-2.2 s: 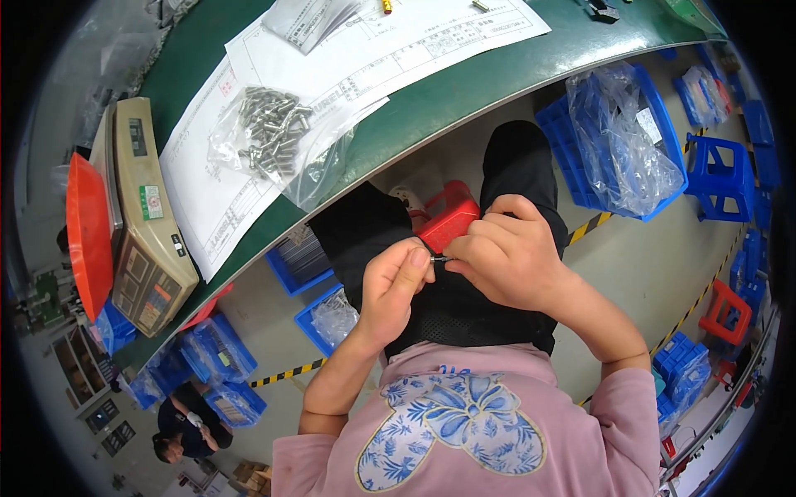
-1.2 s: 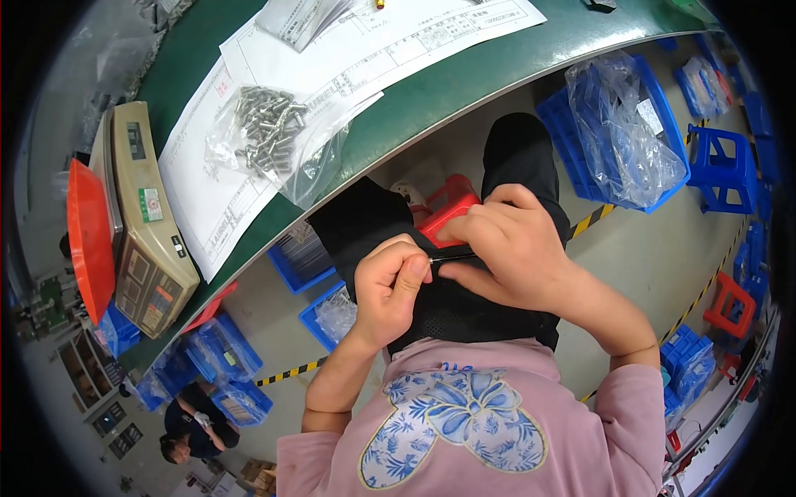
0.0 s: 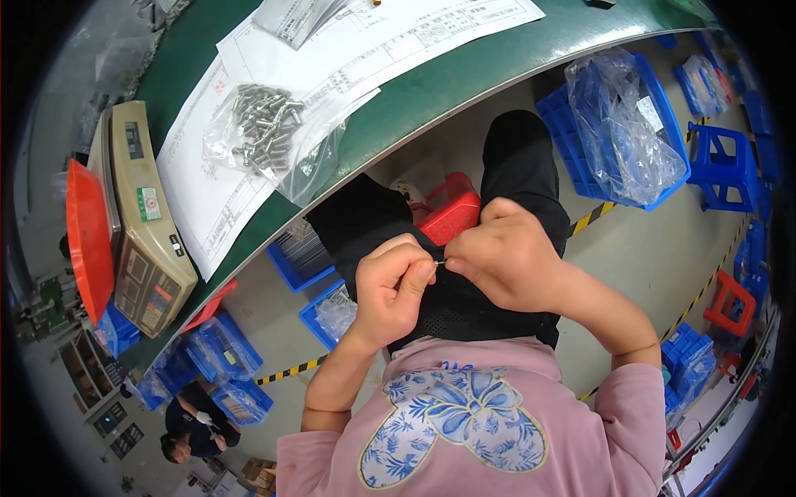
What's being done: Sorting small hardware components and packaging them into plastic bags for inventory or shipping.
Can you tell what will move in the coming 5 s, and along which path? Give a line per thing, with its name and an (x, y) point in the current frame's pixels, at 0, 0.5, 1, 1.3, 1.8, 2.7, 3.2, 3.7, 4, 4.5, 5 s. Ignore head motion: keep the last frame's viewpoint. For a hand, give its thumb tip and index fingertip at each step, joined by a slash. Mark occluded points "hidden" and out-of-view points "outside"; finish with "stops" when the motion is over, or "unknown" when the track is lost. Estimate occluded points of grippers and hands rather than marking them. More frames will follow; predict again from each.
thin black thread gauge: (444, 262) (452, 256) (455, 256) (453, 253) (451, 244) (466, 233) (452, 234) (459, 240) (464, 239) (444, 239) (435, 227)
small silver threaded pin: (435, 262) (436, 258) (445, 257) (445, 252) (439, 244) (447, 239) (446, 236) (439, 243) (442, 244) (431, 243) (411, 230)
left hand: (433, 260)/(428, 275) (431, 255)/(428, 277) (441, 254)/(436, 275) (436, 240)/(438, 271) (431, 237)/(436, 266) (439, 227)/(442, 256) (440, 224)/(445, 257) (429, 226)/(435, 264) (431, 224)/(438, 268) (419, 223)/(432, 267) (398, 219)/(415, 257)
right hand: (458, 262)/(467, 260) (453, 262)/(465, 251) (464, 262)/(466, 257) (461, 253)/(462, 242) (457, 249)/(461, 238) (463, 242)/(463, 233) (457, 238)/(459, 234) (455, 249)/(460, 236) (457, 248)/(459, 233) (448, 247)/(442, 226) (436, 232)/(429, 213)

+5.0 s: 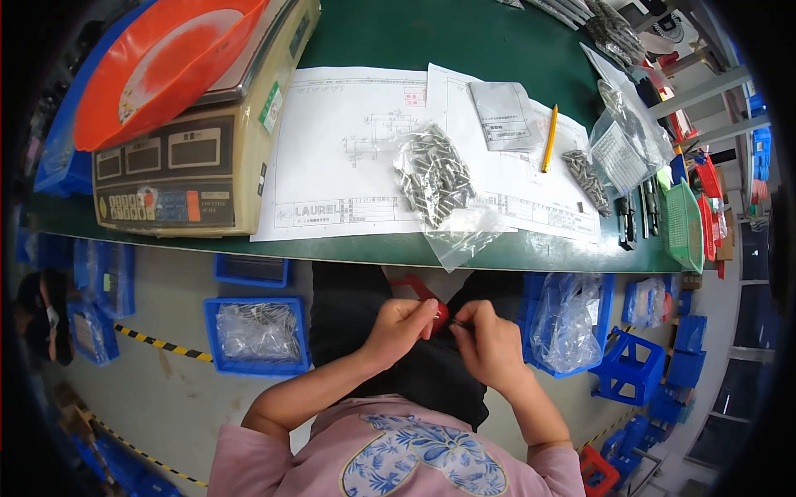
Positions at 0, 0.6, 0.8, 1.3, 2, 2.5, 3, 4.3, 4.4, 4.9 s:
thin black thread gauge: (460, 323) (468, 248) (479, 245) (504, 331) (492, 338) (476, 332) (463, 332) (475, 337) (473, 335) (463, 337)
small silver threaded pin: hidden hidden (473, 230) (475, 310) (465, 325) (460, 325) (455, 327) (446, 324) stops
left hand: (433, 301)/(424, 335) (410, 311)/(419, 317) (413, 310)/(421, 317) (466, 301)/(471, 320) (459, 311)/(462, 324) (453, 315)/(452, 325) (454, 324)/(449, 328) (442, 317)/(438, 323) stops
right hand: (457, 326)/(464, 312) (462, 233)/(462, 224) (466, 237)/(474, 235) (484, 316)/(489, 308) (495, 338)/(502, 336) (482, 337)/(493, 335) (468, 340)/(486, 342) (473, 343)/(486, 338) (473, 343)/(486, 338) (470, 345)/(485, 345)

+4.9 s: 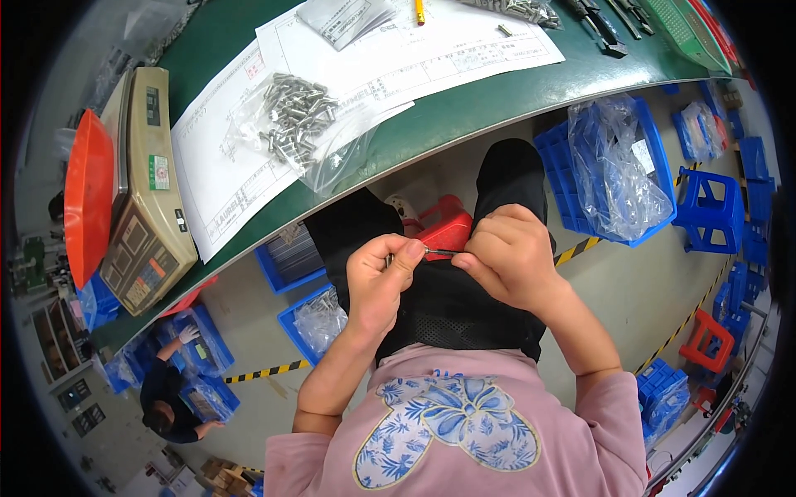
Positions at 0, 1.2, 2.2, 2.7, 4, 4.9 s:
thin black thread gauge: (446, 252) (445, 255) (458, 256) (465, 252) (450, 246) (452, 253)
small silver threaded pin: (425, 251) (430, 255) (436, 255) (446, 253) (433, 245) (432, 252)
left hand: (414, 242)/(418, 252) (423, 249)/(424, 258) (428, 249)/(430, 259) (439, 249)/(442, 258) (429, 239)/(430, 251) (427, 242)/(428, 256)
right hand: (459, 259)/(479, 252) (454, 261)/(471, 252) (455, 258)/(470, 246) (461, 257)/(466, 248) (451, 253)/(454, 240) (448, 259)/(458, 245)

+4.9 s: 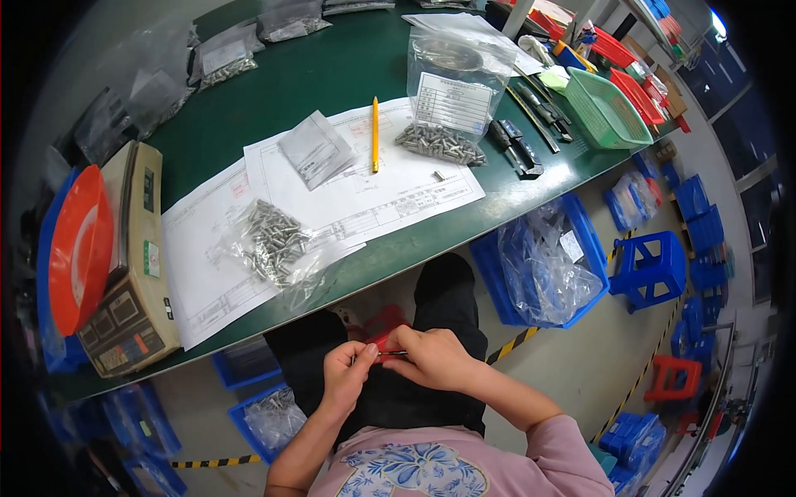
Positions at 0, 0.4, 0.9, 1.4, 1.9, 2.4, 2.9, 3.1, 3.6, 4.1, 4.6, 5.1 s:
thin black thread gauge: (394, 354) (391, 350) (359, 318) (323, 279) (402, 346) (408, 349) (388, 352) (386, 354) (386, 357) (391, 354) (396, 357) (401, 357)
small silver threaded pin: (377, 354) (385, 350) (362, 348) hidden hidden hidden hidden hidden hidden hidden hidden hidden
small silver threaded pin: hidden hidden hidden hidden (380, 338) (384, 349) (381, 353) stops
left hand: (372, 346)/(374, 357) (378, 340)/(381, 358) (350, 342)/(360, 345) (339, 338)/(351, 341) (373, 336)/(379, 337) (375, 347)/(380, 348) (373, 350)/(376, 351) stops
right hand: (391, 359)/(398, 347) (393, 357)/(398, 344) (336, 285)/(328, 277) (318, 273)/(323, 269) (391, 342)/(389, 335) (414, 351)/(411, 348) (396, 351)/(405, 348) (396, 355)/(408, 351) (400, 358)/(410, 354) (406, 356)/(414, 349) (407, 359)/(419, 349) unknown

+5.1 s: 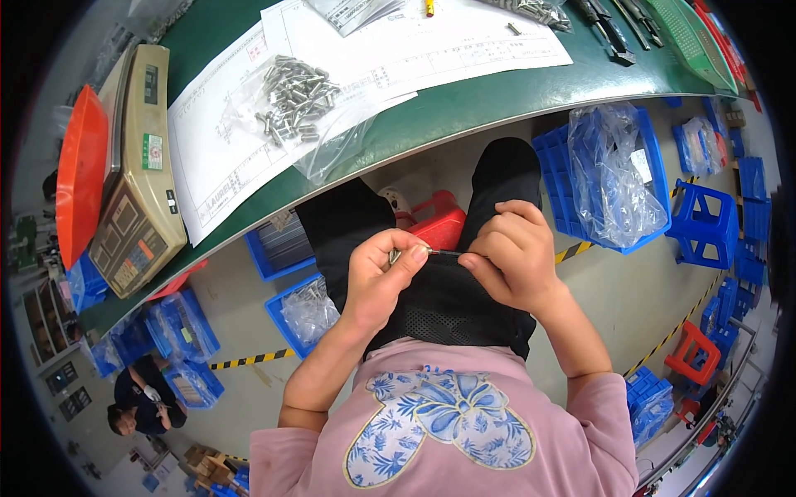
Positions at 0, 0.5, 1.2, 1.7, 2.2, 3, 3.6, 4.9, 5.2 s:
thin black thread gauge: (455, 253) (460, 254) (461, 257) (446, 256) (456, 252) (459, 252) (461, 248) (458, 225) (445, 200)
small silver threaded pin: (428, 250) (429, 252) (433, 254) (435, 254) (443, 252) (445, 251) (443, 246) (424, 230) hidden
left hand: (421, 248)/(422, 248) (423, 249)/(424, 251) (427, 253)/(429, 255) (431, 254)/(429, 256) (435, 252)/(432, 254) (440, 241)/(440, 253) (437, 231)/(438, 257) (420, 225)/(424, 251) (397, 228)/(411, 235)

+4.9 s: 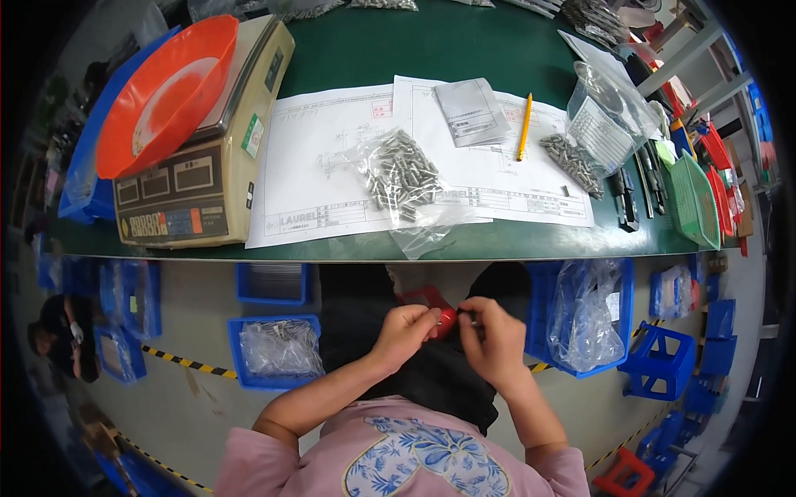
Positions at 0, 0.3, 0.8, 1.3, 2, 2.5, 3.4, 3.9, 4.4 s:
thin black thread gauge: (474, 321) (474, 299) (474, 255) (482, 323) (462, 323) (466, 330) (458, 331) stops
small silver threaded pin: hidden hidden (447, 232) (457, 310) (448, 318) (442, 321) stops
left hand: (436, 311)/(432, 333) (415, 306)/(426, 317) (418, 303)/(428, 314) (445, 297)/(453, 314) (441, 307)/(441, 317) (439, 314)/(435, 322) stops
right hand: (463, 316)/(466, 304) (437, 237)/(432, 223) (452, 245)/(457, 237) (468, 318)/(478, 305) (471, 330)/(477, 325) (457, 335)/(472, 332) (464, 341)/(480, 338) stops

